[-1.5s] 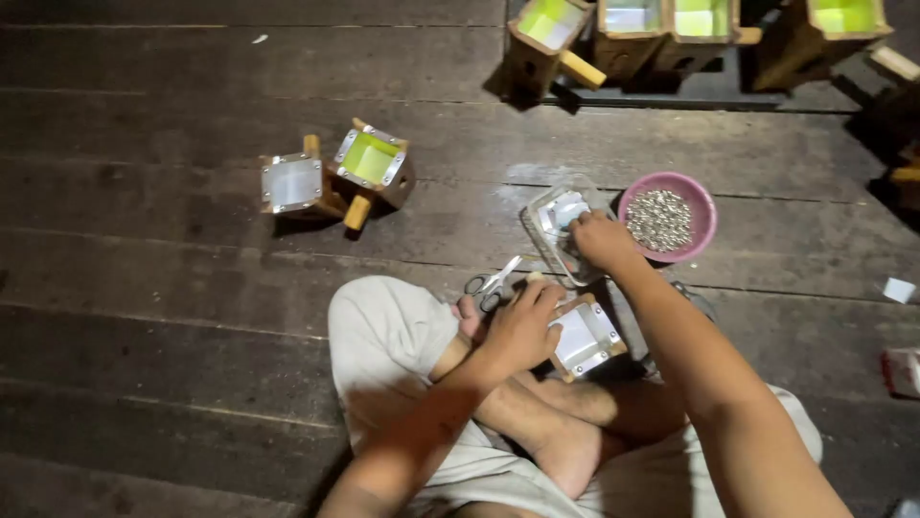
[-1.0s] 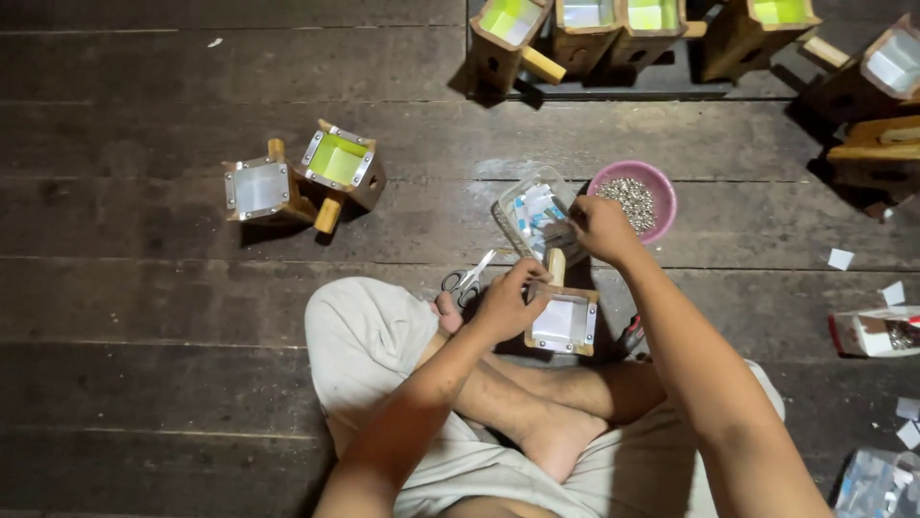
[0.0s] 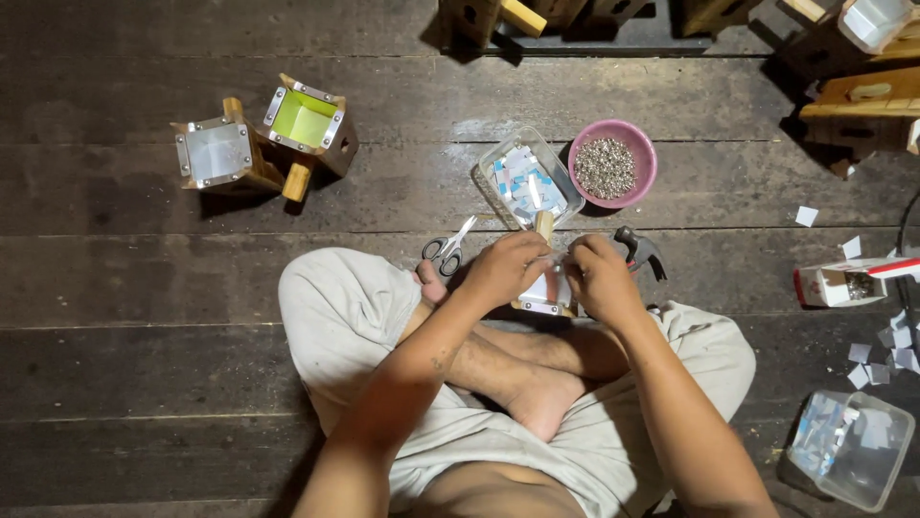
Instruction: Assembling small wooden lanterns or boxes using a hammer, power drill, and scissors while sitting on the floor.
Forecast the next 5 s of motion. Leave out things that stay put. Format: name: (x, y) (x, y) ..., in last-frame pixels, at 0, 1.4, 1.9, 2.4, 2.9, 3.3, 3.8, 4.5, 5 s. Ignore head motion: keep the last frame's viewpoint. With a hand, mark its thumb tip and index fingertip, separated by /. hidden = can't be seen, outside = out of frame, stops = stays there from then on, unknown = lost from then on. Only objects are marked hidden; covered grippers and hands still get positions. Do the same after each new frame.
wooden box with white lining and peg handle: (545, 286) (550, 289) (552, 290) (554, 287) (557, 291) (560, 299) (569, 303) (575, 305) (575, 308)
red power drill: hidden hidden hidden (748, 494) outside outside (724, 301) (685, 295) (682, 291)
small metal strip: (555, 258) (557, 257) (559, 259) (559, 258) (561, 261) (565, 270) (565, 274) stops
left hand: (545, 262)/(547, 257) (550, 261)/(559, 244) (551, 263)/(567, 244) (550, 265)/(561, 241) (549, 271)/(557, 251) (556, 280)/(561, 258) (563, 284)/(566, 259) stops
right hand: (569, 267)/(572, 266) (572, 269)/(574, 261) (566, 269)/(569, 258) (746, 515)/outside outside outside (767, 372)/(796, 272) (722, 354)/(740, 262) (720, 352)/(737, 260)

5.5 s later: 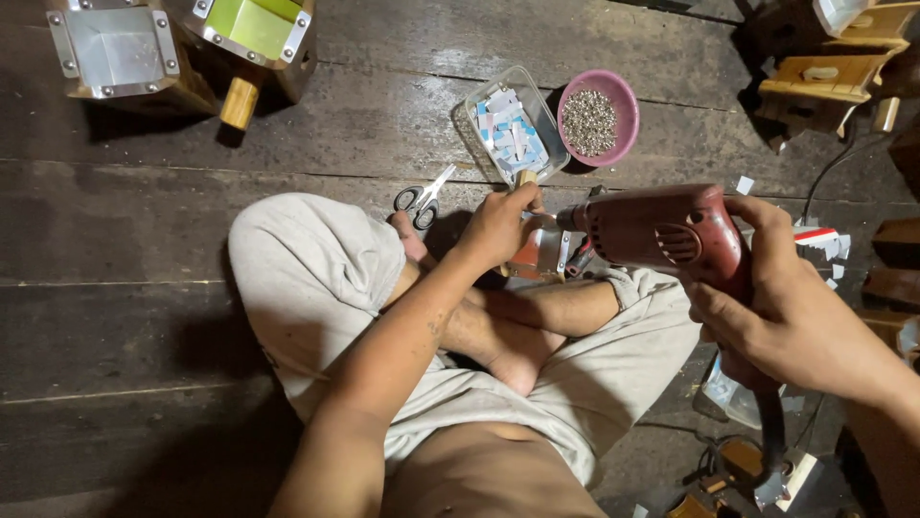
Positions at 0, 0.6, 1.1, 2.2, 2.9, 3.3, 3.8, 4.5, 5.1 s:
wooden box with white lining and peg handle: (539, 252) (539, 252) (541, 254) (541, 250) (542, 256) (529, 242) (520, 240) (529, 234) (528, 232)
red power drill: (668, 237) (671, 243) (658, 245) (661, 247) (681, 268) (791, 384) (637, 437) stops
small metal strip: (540, 219) (546, 221) hidden hidden (533, 218) (533, 210) (526, 209) (533, 202) (533, 199)
left hand: (536, 219)/(537, 209) (522, 217)/(536, 213) (533, 218)/(532, 197) (538, 217)/(525, 194) (530, 202)/(533, 201) (520, 219)/(522, 195) (512, 219)/(512, 203) (526, 212)/(519, 203) (524, 209)/(516, 200)
right hand: (709, 297)/(734, 206) (723, 313)/(745, 208) (697, 306)/(718, 221) (693, 302)/(728, 224) (700, 326)/(742, 237) (783, 426)/(769, 390) (687, 392)/(724, 396) (575, 123)/(580, 111) (569, 189)/(565, 184)

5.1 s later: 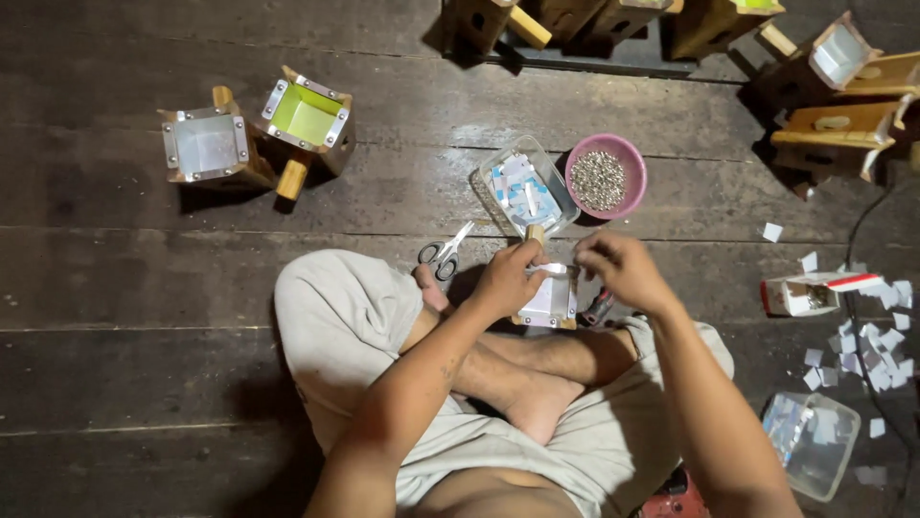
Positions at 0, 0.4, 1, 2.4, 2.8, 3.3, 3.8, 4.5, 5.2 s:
claw hammer with red and black handle: (599, 302) (599, 302) (614, 278) (592, 302) (640, 271) (630, 270) stops
left hand: (543, 277)/(533, 268) (542, 277)/(533, 268) (542, 277)/(530, 269) (534, 278)/(530, 268) (531, 274)/(530, 256) (526, 269)/(525, 259) (530, 269)/(522, 265) (529, 269)/(518, 252) (528, 271)/(517, 255)
right hand: (584, 258)/(582, 253) (562, 271)/(560, 273) (603, 291)/(612, 292) (595, 332)/(609, 290) (633, 283)/(642, 267) (589, 187)/(586, 183) (612, 184)/(612, 176) (542, 272)/(545, 265) (540, 269)/(549, 258)

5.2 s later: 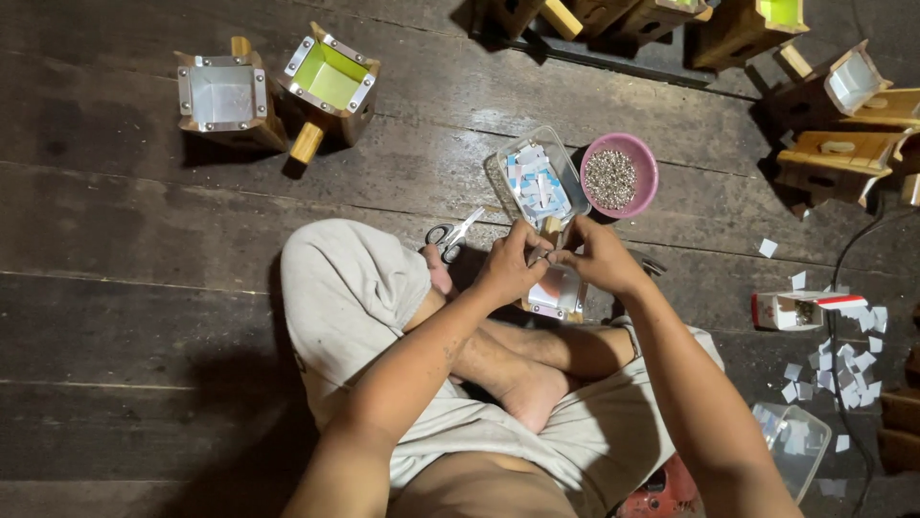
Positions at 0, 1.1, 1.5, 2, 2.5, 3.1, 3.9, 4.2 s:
claw hammer with red and black handle: (645, 268) (591, 283) (598, 279) (645, 283) (633, 268) (651, 274) stops
small metal strip: hidden (553, 260) (557, 253) (565, 261) (597, 296) (587, 285) hidden hidden
left hand: (543, 261)/(534, 244) (540, 260)/(538, 246) (538, 257)/(534, 243) (545, 263)/(540, 241) (583, 270)/(620, 253) (553, 256)/(565, 247) (558, 259)/(562, 238) (557, 257)/(564, 250)
right hand: (554, 260)/(563, 250) (574, 327)/(595, 296) (574, 329)/(591, 285) (616, 316)/(649, 283) (620, 283)/(634, 275) (549, 189)/(537, 179) (579, 262)/(585, 258) (578, 266)/(584, 266)

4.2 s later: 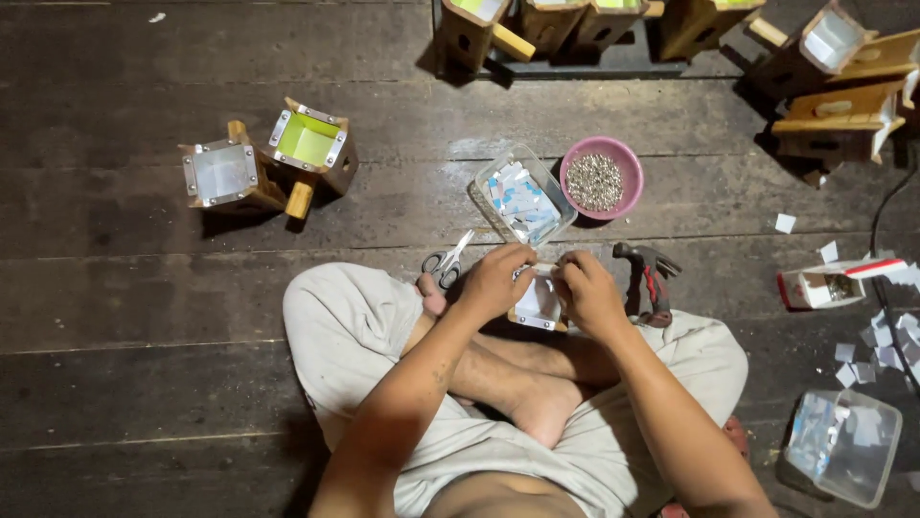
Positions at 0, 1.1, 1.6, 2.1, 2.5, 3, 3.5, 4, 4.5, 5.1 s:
wooden box with white lining and peg handle: (539, 299) (539, 304) (542, 303) (544, 302) (547, 302) (550, 308) stops
red power drill: (735, 439) (735, 439) (767, 488) (708, 406) (624, 290) (557, 260) (552, 255) (546, 258) (553, 260) (542, 265)
small metal strip: hidden (561, 309) (563, 308) (566, 304) (568, 305) (572, 306) stops
small metal strip: (539, 268) (545, 276) (545, 274) (546, 272) (552, 273) (556, 275) stops
left hand: (531, 275)/(536, 268) (540, 283)/(548, 258) (539, 283)/(546, 260) (546, 280)/(545, 259) (545, 280)/(544, 260) (552, 282)/(549, 264) stops
right hand: (558, 281)/(561, 281) (761, 454)/(784, 468) (743, 511)/(720, 490) unknown

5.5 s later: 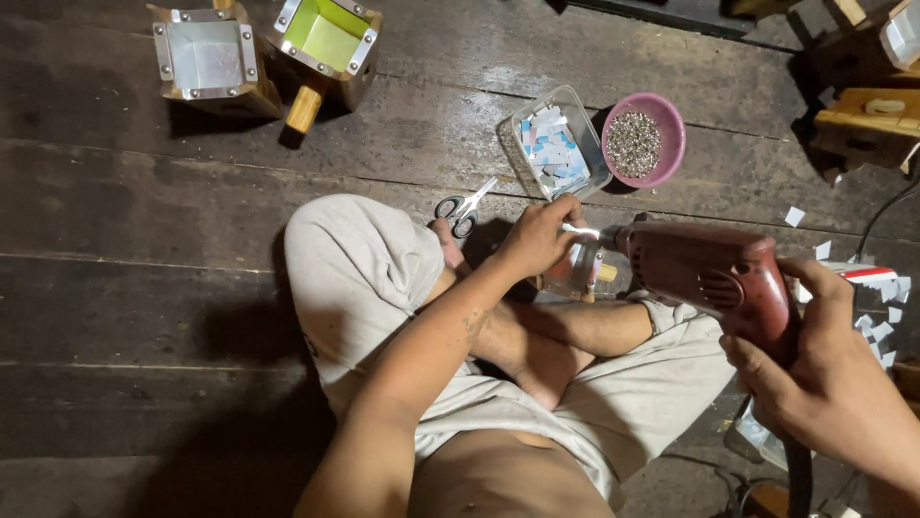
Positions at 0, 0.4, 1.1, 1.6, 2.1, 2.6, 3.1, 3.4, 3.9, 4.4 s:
wooden box with white lining and peg handle: (572, 266) (572, 266) (575, 267) (575, 267) (573, 263) (572, 266) (577, 260) (571, 252) (567, 247) (570, 240)
red power drill: (712, 279) (740, 293) (703, 277) (701, 277) (685, 272) (718, 293) (867, 472) (688, 465) (710, 449) (710, 449)
small metal strip: (595, 269) (594, 272) (596, 270) (597, 270) (596, 265) (595, 269) (602, 267) (595, 259) (591, 252) (594, 243)
small metal strip: (581, 230) (584, 230) (573, 228) (574, 226) (570, 224) (571, 225) (592, 228) (583, 220) (579, 213) (582, 206)
left hand: (576, 232)/(576, 219) (574, 234)/(574, 219) (579, 234)/(569, 211) (581, 231)/(570, 212) (579, 221)/(570, 210) (574, 215)/(569, 214) (574, 237)/(591, 208) (567, 230)/(577, 212) (566, 221)/(570, 205) (573, 212)/(575, 202)
right hand: (742, 352)/(797, 262) (765, 353)/(820, 262) (734, 341)/(782, 256) (734, 342)/(781, 257) (736, 331)/(785, 250) (736, 340)/(788, 252) (815, 502)/(809, 423) (686, 501)/(671, 471) (722, 267)/(739, 241) (611, 137)/(611, 128)

